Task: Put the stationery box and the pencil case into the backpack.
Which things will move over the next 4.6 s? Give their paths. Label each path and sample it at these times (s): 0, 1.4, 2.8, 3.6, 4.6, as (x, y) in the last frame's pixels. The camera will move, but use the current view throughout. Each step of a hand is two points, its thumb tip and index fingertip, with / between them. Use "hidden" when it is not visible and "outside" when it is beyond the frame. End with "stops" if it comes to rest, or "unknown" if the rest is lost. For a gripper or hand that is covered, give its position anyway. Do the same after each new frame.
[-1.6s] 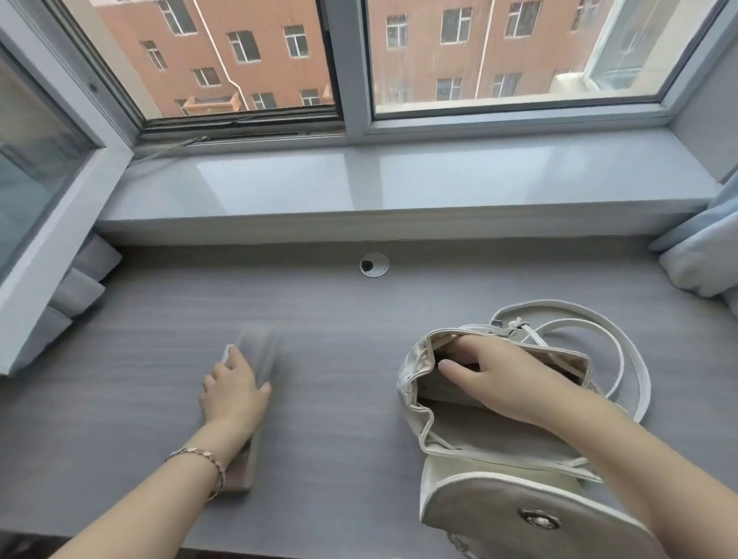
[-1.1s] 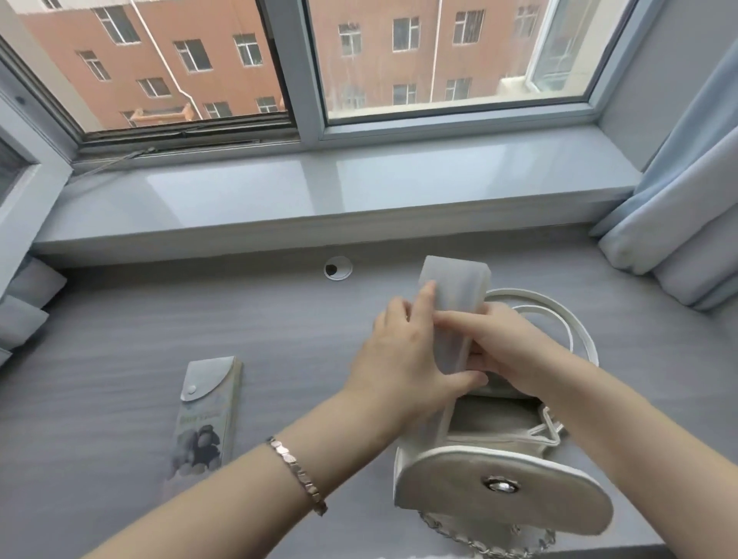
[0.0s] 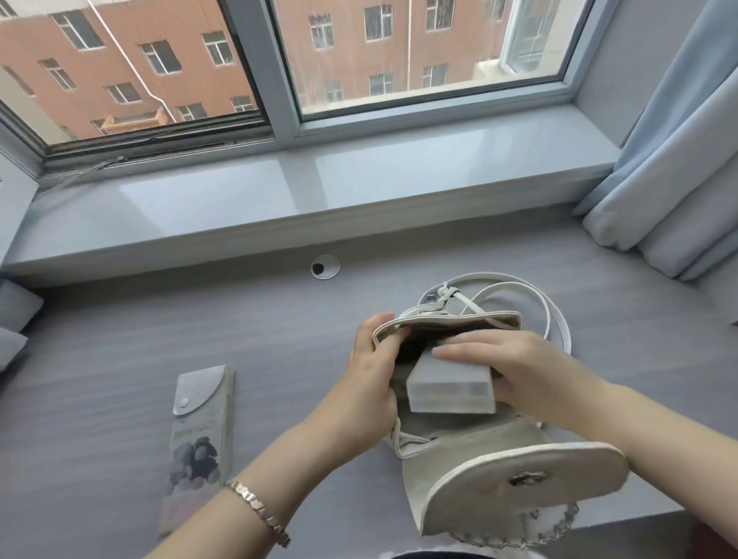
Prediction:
white quilted backpack: (467, 421) (452, 392) (475, 390) (482, 396) (486, 406)
translucent plastic stationery box: (450, 378) (414, 377) hidden hidden hidden
printed pencil case with snap flap: (198, 447) (198, 447) (421, 358) (437, 356) (451, 382)
left hand: (372, 381)/(413, 321) (359, 372)/(394, 319) (451, 380)/(432, 318) (489, 382)/(460, 317) (422, 373)/(396, 339)
right hand: (458, 381)/(430, 357) (424, 355)/(428, 338) (495, 322)/(480, 317) (471, 389)/(453, 322) (393, 365)/(408, 352)

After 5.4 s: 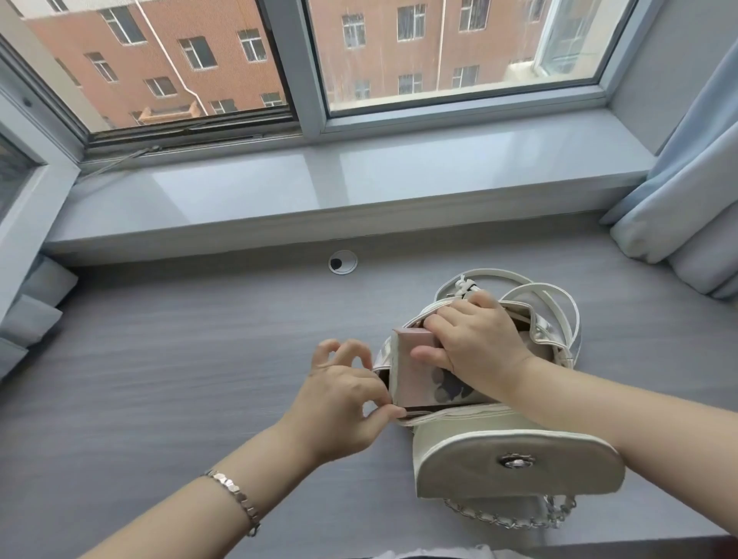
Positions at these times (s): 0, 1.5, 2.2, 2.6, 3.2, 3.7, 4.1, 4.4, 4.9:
white quilted backpack: (490, 403) (479, 395) (482, 406) (485, 411) (483, 404) (484, 402) (486, 402) (485, 405) (415, 354)
printed pencil case with snap flap: (450, 371) (460, 362) (461, 371) (469, 372) (469, 372) (469, 372) (469, 372) (469, 372) hidden
left hand: (402, 402)/(379, 411) (385, 325)/(379, 324) (382, 346)/(370, 347) (422, 342)/(415, 306) (463, 331)/(422, 330) (452, 329)/(427, 332) (447, 338)/(422, 341) (442, 310)/(422, 325) (368, 379)/(384, 358)
right hand: (403, 329)/(437, 333) (400, 344)/(426, 324) (504, 422)/(450, 377) (506, 374)/(493, 365) (521, 380)/(520, 368) (508, 336)/(512, 351) (507, 335)/(532, 321) (511, 325)/(498, 319) (451, 397)/(440, 365)

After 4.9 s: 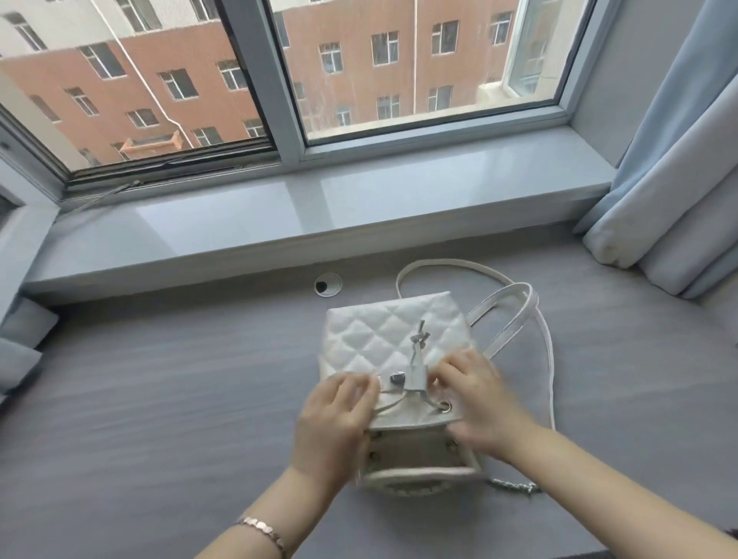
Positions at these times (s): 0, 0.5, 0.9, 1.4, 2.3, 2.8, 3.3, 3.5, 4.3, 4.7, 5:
white quilted backpack: (401, 375) (403, 379) (419, 392) (414, 380) (424, 384) (418, 384) (412, 378) (412, 381) stops
left hand: (356, 404)/(372, 381) (390, 444)/(388, 388) (382, 447)/(450, 356) (383, 447)/(448, 375) (466, 371)/(433, 381) (460, 373)/(433, 396) (434, 356)/(412, 380) (443, 369)/(411, 383) (421, 396)/(418, 371) (409, 402)/(420, 389) (426, 390)/(417, 405)
right hand: (439, 416)/(426, 384) (394, 408)/(393, 410) (420, 356)/(419, 389) (402, 390)/(423, 420) (415, 402)/(429, 419) (435, 420)/(416, 373) (429, 409)/(430, 411) (426, 418)/(431, 423) (415, 408)/(432, 410) (426, 441)/(441, 440) (404, 403)/(424, 403)

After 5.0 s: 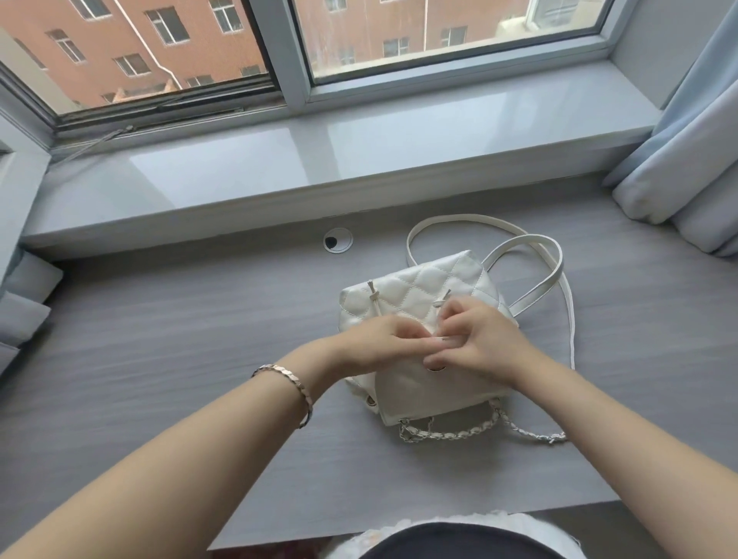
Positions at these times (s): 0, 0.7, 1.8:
left hand: (445, 346)/(434, 360) (443, 334)/(436, 334) (441, 341)/(434, 339)
right hand: (420, 359)/(443, 359) (441, 320)/(440, 309) (431, 350)/(445, 370)

